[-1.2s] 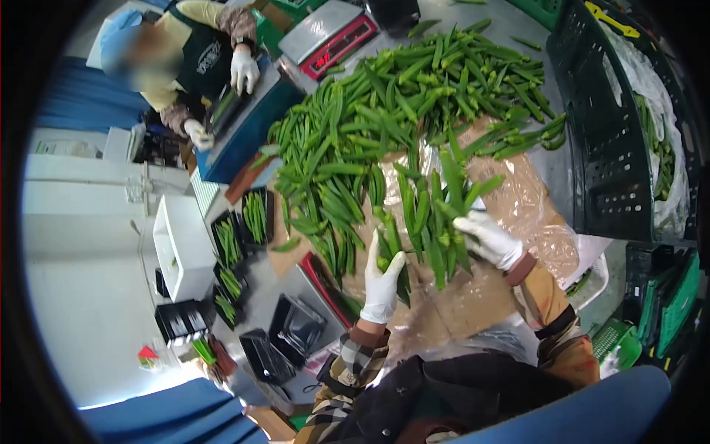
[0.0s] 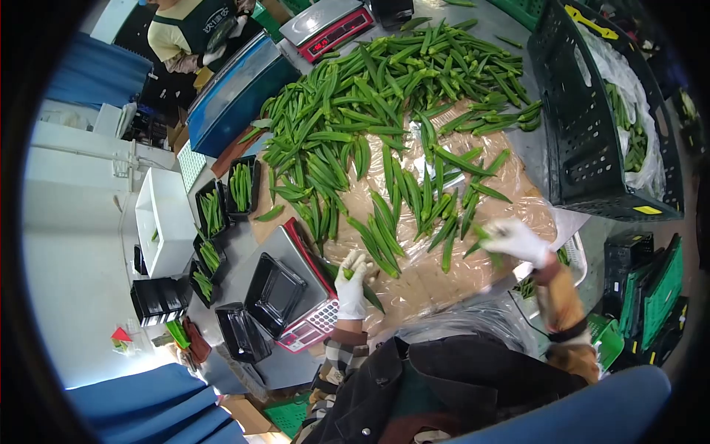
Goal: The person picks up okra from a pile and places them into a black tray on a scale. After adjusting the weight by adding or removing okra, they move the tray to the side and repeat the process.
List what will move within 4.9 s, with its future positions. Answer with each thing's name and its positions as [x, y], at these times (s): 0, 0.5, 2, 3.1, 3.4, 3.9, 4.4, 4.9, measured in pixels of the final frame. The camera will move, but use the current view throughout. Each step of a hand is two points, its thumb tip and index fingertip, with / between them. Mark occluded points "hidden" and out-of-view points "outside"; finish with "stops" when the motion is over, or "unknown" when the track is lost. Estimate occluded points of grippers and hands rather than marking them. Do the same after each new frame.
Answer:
single okra pod: [367, 292] [393, 310] [354, 285] [385, 280] [377, 295] [380, 313] [328, 320] [238, 316]
bunch of long okra pods: [379, 240] [379, 240] [379, 240] [385, 241] [372, 254] [376, 265] [342, 280] [267, 289]
small bunch of okra pods: [461, 163] [461, 163] [461, 163] [444, 171] [467, 190] [436, 218] [358, 268] [286, 298]
left hand: [363, 264]/[355, 252] [391, 280]/[388, 269] [356, 256]/[350, 249] [390, 251]/[388, 237] [380, 267]/[376, 253] [387, 284]/[380, 268] [337, 310]/[314, 278] [245, 323]/[234, 296]
right hand: [484, 246]/[487, 242] [437, 188]/[448, 174] [539, 248]/[543, 239] [460, 179]/[454, 166] [479, 202]/[479, 190] [439, 238]/[453, 216] [334, 297]/[332, 276] [287, 318]/[283, 310]

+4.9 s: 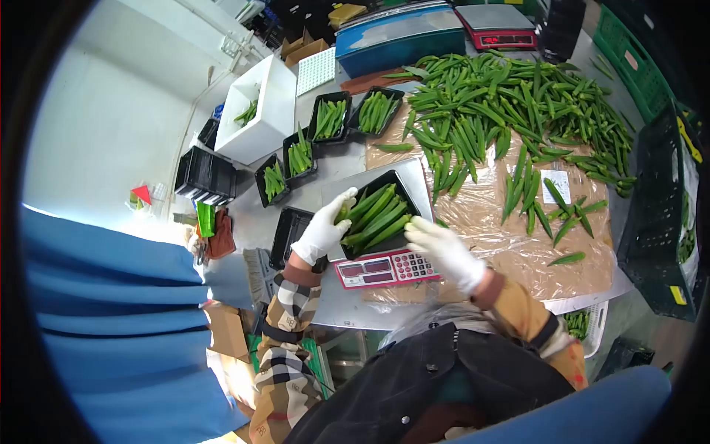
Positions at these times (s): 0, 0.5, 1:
single okra pod: [343, 213] [305, 288] [335, 263]
left hand: [345, 224]/[352, 191] [298, 259]/[295, 251] [343, 243]/[343, 241]
right hand: [417, 234]/[409, 227] [511, 268]/[509, 265] [511, 266]/[509, 266]

